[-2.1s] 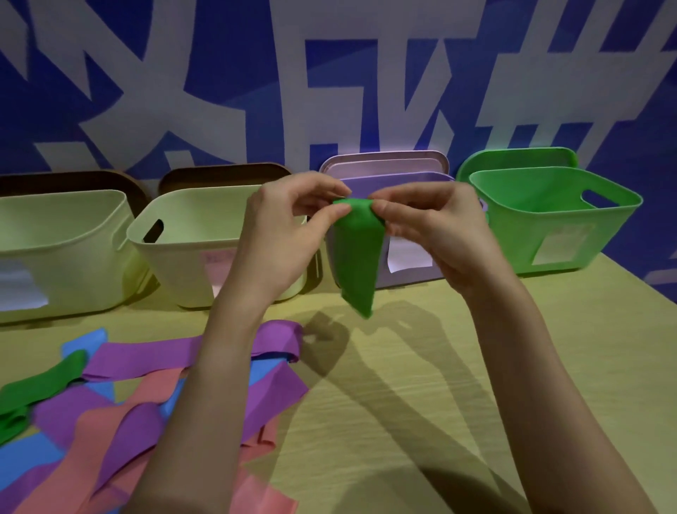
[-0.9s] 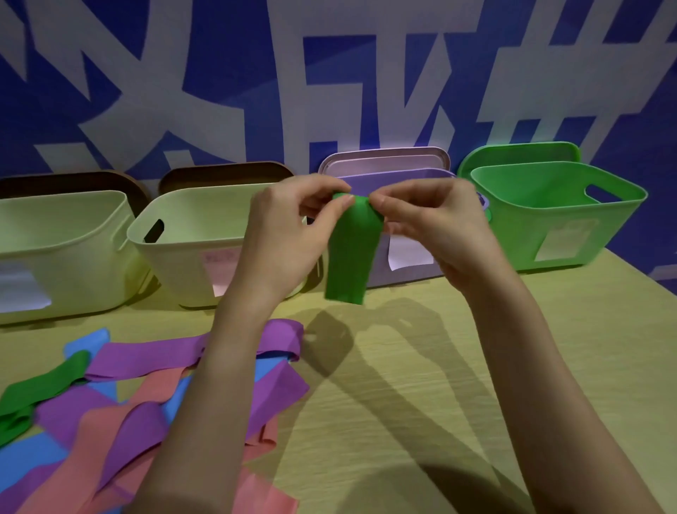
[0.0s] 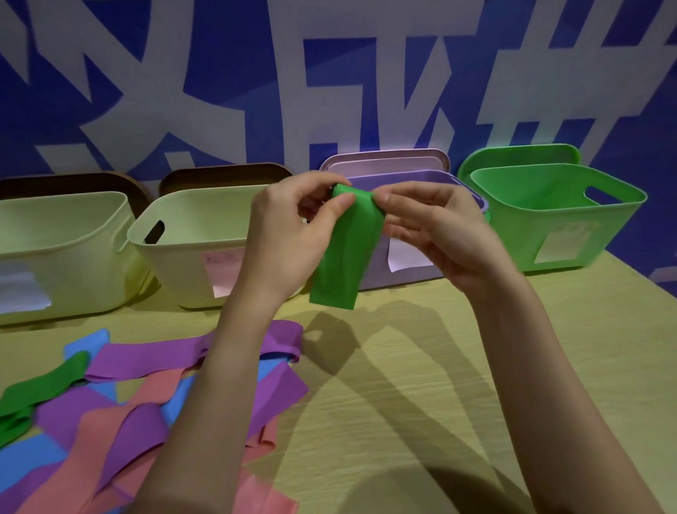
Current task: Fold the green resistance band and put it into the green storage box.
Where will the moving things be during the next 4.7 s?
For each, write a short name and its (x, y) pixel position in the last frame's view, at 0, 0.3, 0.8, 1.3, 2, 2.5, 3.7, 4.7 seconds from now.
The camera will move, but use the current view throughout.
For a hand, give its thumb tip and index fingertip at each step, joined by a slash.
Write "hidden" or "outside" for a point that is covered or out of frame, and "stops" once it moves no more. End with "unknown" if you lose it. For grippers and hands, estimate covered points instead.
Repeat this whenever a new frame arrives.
green resistance band: (347, 246) (362, 237) (354, 242) (366, 243) (367, 235) (373, 228) (373, 215) (370, 211)
left hand: (347, 194)/(351, 182) (339, 199)/(349, 200) (348, 199)/(350, 185) (350, 196)/(350, 178) (350, 202)/(362, 194) (354, 206)/(364, 211) (359, 210)/(362, 193) (358, 215)/(360, 182)
right hand: (378, 200)/(372, 198) (364, 198)/(364, 190) (379, 200)/(374, 198) (377, 203)/(377, 195) (374, 209)/(374, 195) (376, 207)/(376, 186) (387, 205)/(383, 193) (389, 204)/(384, 192)

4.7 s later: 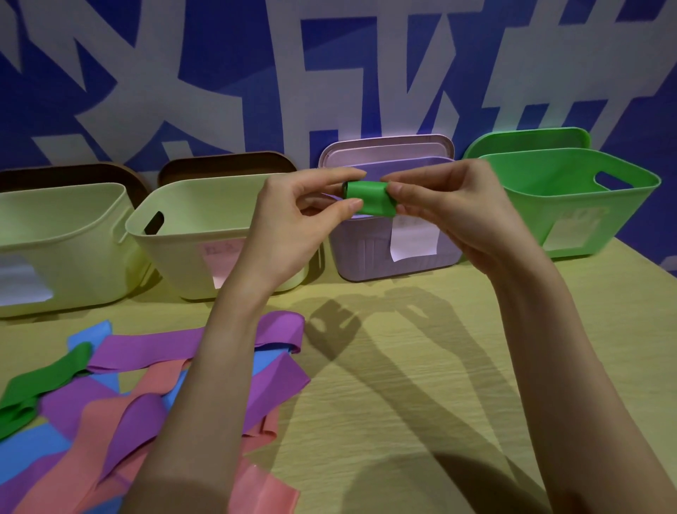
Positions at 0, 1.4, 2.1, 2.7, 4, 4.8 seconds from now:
green resistance band: (370, 198) (502, 123) (560, 77) (531, 193) (540, 207) hidden
left hand: (358, 202)/(360, 167) (480, 147)/(451, 119) (553, 96)/(536, 98) (518, 185)/(496, 160) (515, 179)/(485, 154) (257, 258)/(249, 218)
right hand: (390, 190)/(385, 178) (535, 123)/(517, 96) (569, 70)/(575, 61) (523, 189)/(543, 178) (525, 187)/(530, 192) (342, 252)/(351, 207)

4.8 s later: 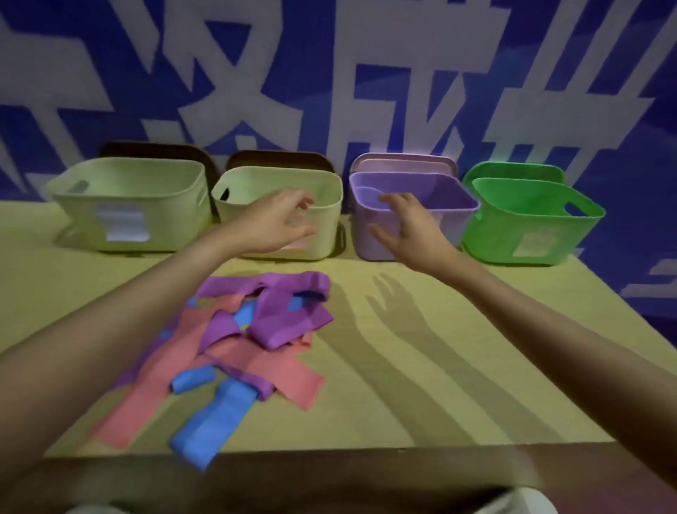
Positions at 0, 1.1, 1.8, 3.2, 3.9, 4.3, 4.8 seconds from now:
green resistance band: hidden (78, 315) (43, 300) (197, 317) (275, 326) (315, 324) (339, 312)
left hand: (318, 225)/(313, 199) (128, 303)/(126, 283) (104, 270)/(110, 264) (229, 282)/(225, 304) (280, 320)/(271, 313) (274, 337)/(265, 332) (242, 317)/(250, 300)
right hand: (372, 228)/(381, 200) (179, 302)/(182, 275) (122, 303)/(121, 274) (304, 253)/(297, 252) (373, 265)/(361, 259) (421, 270)/(405, 256) (433, 283)/(431, 274)

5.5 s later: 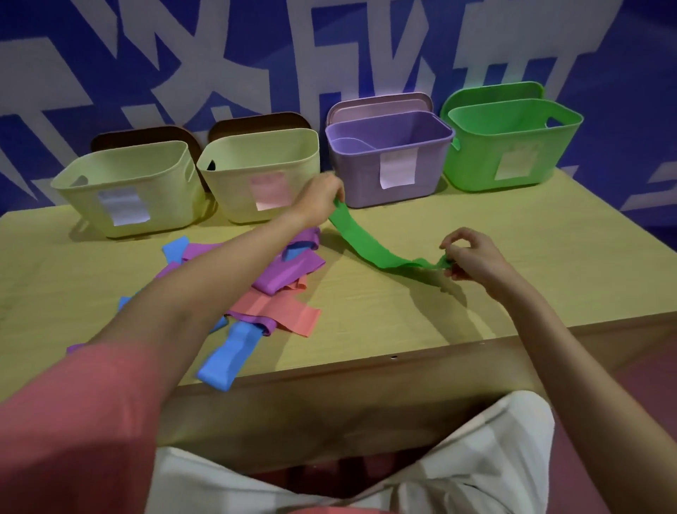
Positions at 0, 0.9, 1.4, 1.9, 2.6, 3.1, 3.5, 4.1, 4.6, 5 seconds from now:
green resistance band: (379, 252) (370, 262) (370, 273) (370, 279) (371, 282) (371, 281) stops
left hand: (323, 200)/(337, 201) (362, 298)/(370, 292) (377, 326)/(377, 320) (376, 332)/(377, 321) (374, 343)/(374, 335) (373, 336)/(370, 332) (371, 337)/(370, 328) (368, 331)/(368, 323) (375, 329)/(373, 315) (374, 326)/(373, 317)
right hand: (446, 249)/(440, 247) (405, 308)/(402, 304) (397, 327)/(392, 317) (396, 333)/(395, 323) (395, 343)/(392, 335) (392, 341)/(393, 333) (392, 336)/(393, 326) (393, 332)/(395, 320) stops

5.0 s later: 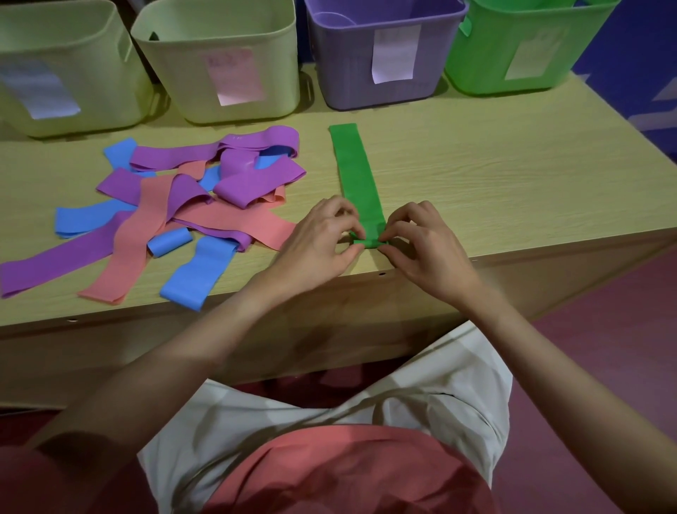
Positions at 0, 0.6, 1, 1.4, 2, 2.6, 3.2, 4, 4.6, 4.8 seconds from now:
left hand: (362, 243)/(361, 233) (363, 241)/(366, 228) (366, 237)/(364, 230) (365, 234)/(365, 225) (366, 233)/(365, 222) (362, 228)/(358, 219) (357, 225)/(358, 221) (358, 220)/(351, 219) (356, 226)/(350, 219) (353, 225)/(349, 221)
right hand: (381, 247)/(386, 239) (381, 239)/(385, 234) (380, 236)/(382, 230) (381, 232)/(380, 229) (380, 235)/(377, 227) (380, 231)/(383, 225) (380, 234)/(380, 226) (380, 222)/(382, 220) (379, 222)/(382, 219) (375, 231)/(381, 221)

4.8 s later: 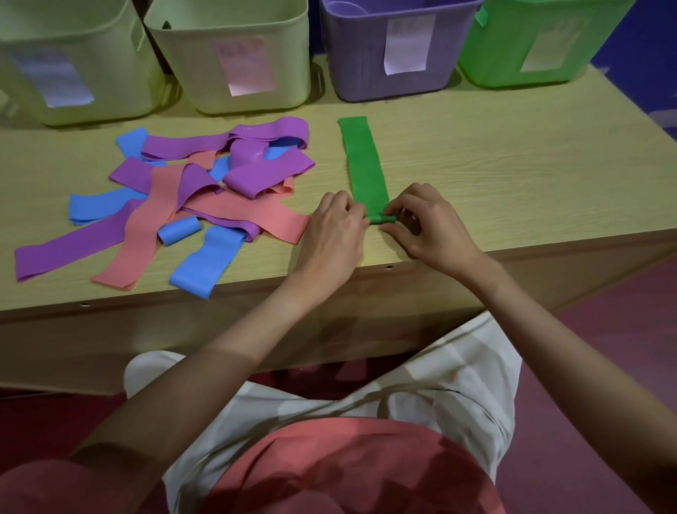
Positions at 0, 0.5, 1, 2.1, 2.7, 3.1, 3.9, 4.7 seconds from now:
green resistance band: (364, 171) (363, 168) (362, 166) (362, 162) (361, 159) (361, 156) (369, 156) (356, 162)
left hand: (361, 217)/(357, 214) (352, 221)/(358, 210) (359, 204)/(358, 202) (367, 202)/(358, 192) (358, 190)/(354, 185) (360, 189)/(357, 179) (354, 138)/(356, 129) (337, 113)/(348, 108)
right hand: (384, 224)/(389, 214) (387, 210)/(386, 207) (384, 215)/(389, 205) (382, 200)/(385, 194) (385, 196)/(387, 186) (385, 184)/(385, 182) (392, 138)/(391, 124) (371, 130)/(373, 103)

